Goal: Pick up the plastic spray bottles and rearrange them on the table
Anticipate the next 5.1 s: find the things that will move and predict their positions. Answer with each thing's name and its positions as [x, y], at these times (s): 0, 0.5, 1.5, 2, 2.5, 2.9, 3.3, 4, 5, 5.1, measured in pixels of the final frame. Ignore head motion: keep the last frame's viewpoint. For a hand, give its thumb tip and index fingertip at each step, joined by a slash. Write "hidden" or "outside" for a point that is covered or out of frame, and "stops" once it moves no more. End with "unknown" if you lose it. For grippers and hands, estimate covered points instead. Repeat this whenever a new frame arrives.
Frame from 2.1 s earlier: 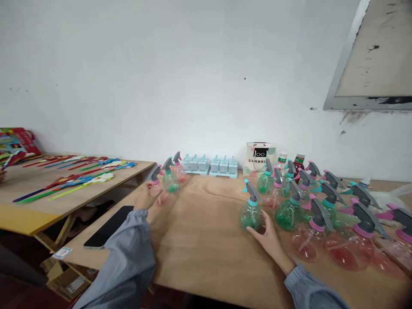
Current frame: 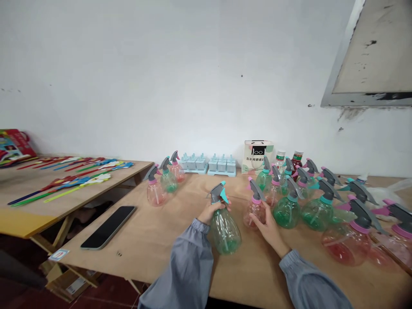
green spray bottle: [225, 226] [225, 224] [225, 221] [220, 221] [143, 215] [139, 208] stops
pink spray bottle: [256, 211] [257, 212] [256, 211] [256, 212] [255, 210] [255, 211] [255, 210] [255, 211] [224, 220] [225, 221]
right hand: [251, 213]/[258, 200] [254, 214]/[260, 200] [254, 214]/[260, 202] [254, 213]/[261, 202] [253, 215]/[260, 202] [251, 215]/[258, 203] [251, 216]/[258, 204] [251, 216]/[258, 204] [277, 204]/[291, 197] [274, 205]/[287, 197]

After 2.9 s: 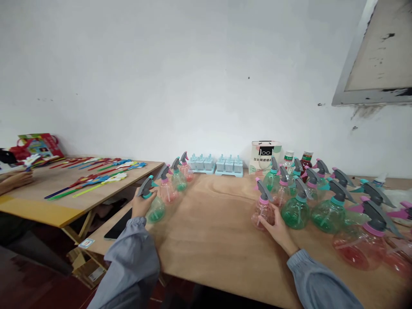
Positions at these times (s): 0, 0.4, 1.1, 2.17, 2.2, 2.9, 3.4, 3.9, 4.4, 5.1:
pink spray bottle: [263, 211] [263, 211] [263, 211] [233, 219] [233, 220] [235, 224] [234, 224] [234, 221] [232, 222] [198, 190]
green spray bottle: [296, 209] [296, 209] [296, 209] [291, 209] [288, 209] [268, 210] stops
left hand: [158, 190]/[150, 188] [158, 188]/[136, 185] [148, 197]/[125, 197] [229, 197]/[231, 187] [229, 197]/[231, 187] [233, 204]/[235, 195] [233, 206]/[234, 197] [231, 203]/[230, 198] [231, 203]/[231, 200] [205, 186]/[199, 178]
right hand: [259, 216]/[267, 204] [259, 216]/[266, 204] [259, 216]/[266, 205] [286, 205]/[300, 198] [283, 206]/[296, 198] [267, 212]/[275, 201] stops

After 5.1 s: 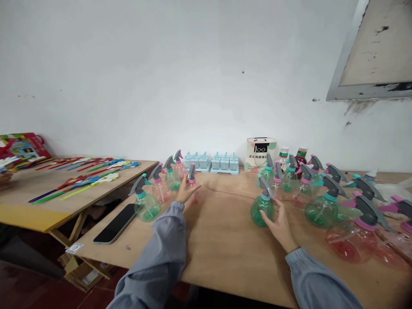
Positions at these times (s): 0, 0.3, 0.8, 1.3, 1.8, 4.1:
pink spray bottle: [192, 189] [193, 186] [193, 178] [193, 167] stops
green spray bottle: [263, 207] [262, 207] [260, 209] [255, 209] [232, 208] hidden
pink spray bottle: [277, 186] [277, 186] [277, 186] [277, 186] [277, 186] [261, 203]
left hand: [199, 185]/[193, 177] [197, 192]/[187, 184] unknown
right hand: [262, 210]/[271, 199] [262, 210]/[270, 198] [261, 212]/[269, 202] [255, 215]/[261, 202] [242, 213]/[244, 198] [257, 211]/[266, 198]

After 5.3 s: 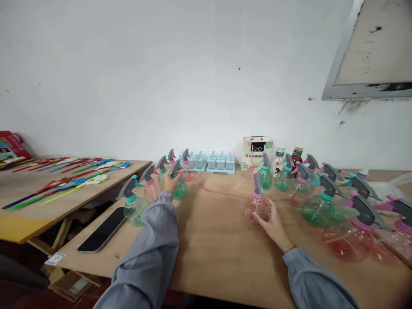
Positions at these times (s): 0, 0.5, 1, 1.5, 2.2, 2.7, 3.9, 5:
pink spray bottle: [257, 204] [258, 205] [257, 205] [254, 206] [225, 215] [221, 213] [223, 221] [222, 222]
green spray bottle: [265, 174] [265, 174] [265, 174] [265, 174] [264, 174] [261, 192] [259, 208] [259, 209]
right hand: [255, 212]/[264, 198] [254, 212]/[263, 198] [254, 212]/[263, 198] [251, 214]/[259, 200] [261, 176]/[271, 171] [258, 199]/[268, 188] [257, 219]/[267, 204] [257, 219]/[267, 204]

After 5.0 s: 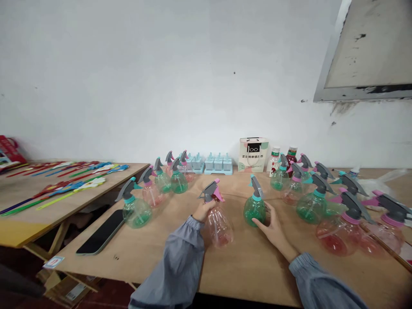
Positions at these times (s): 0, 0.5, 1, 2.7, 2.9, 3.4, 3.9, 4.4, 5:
pink spray bottle: [219, 221] [174, 205] [169, 190] stops
green spray bottle: [255, 208] [255, 207] [255, 207] [223, 221] [222, 222] [223, 223] [223, 222] [223, 225] [221, 221]
pink spray bottle: [340, 231] [340, 231] [340, 231] hidden [265, 210] [261, 208] stops
left hand: [221, 201]/[220, 197] [180, 186]/[175, 182] [173, 177]/[169, 175] [224, 196]/[226, 188] [224, 198]/[226, 191] [222, 200]/[225, 195] [220, 197]/[221, 195] [221, 198]/[223, 195] [225, 202]/[225, 195]

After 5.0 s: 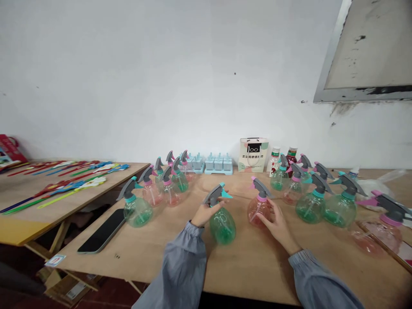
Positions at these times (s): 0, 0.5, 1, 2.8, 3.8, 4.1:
green spray bottle: [221, 221] [164, 214] [162, 207] stops
pink spray bottle: [261, 209] [261, 209] [261, 209] [229, 220] stops
green spray bottle: [312, 203] [312, 203] [312, 203] [263, 201] stops
left hand: [225, 201]/[225, 195] [168, 193]/[163, 191] [163, 188]/[139, 189] [229, 196]/[229, 189] [230, 200]/[232, 190] [228, 200]/[229, 192]
right hand: [259, 213]/[265, 199] [258, 213]/[265, 199] [258, 213]/[265, 199] [260, 202]/[269, 192] stops

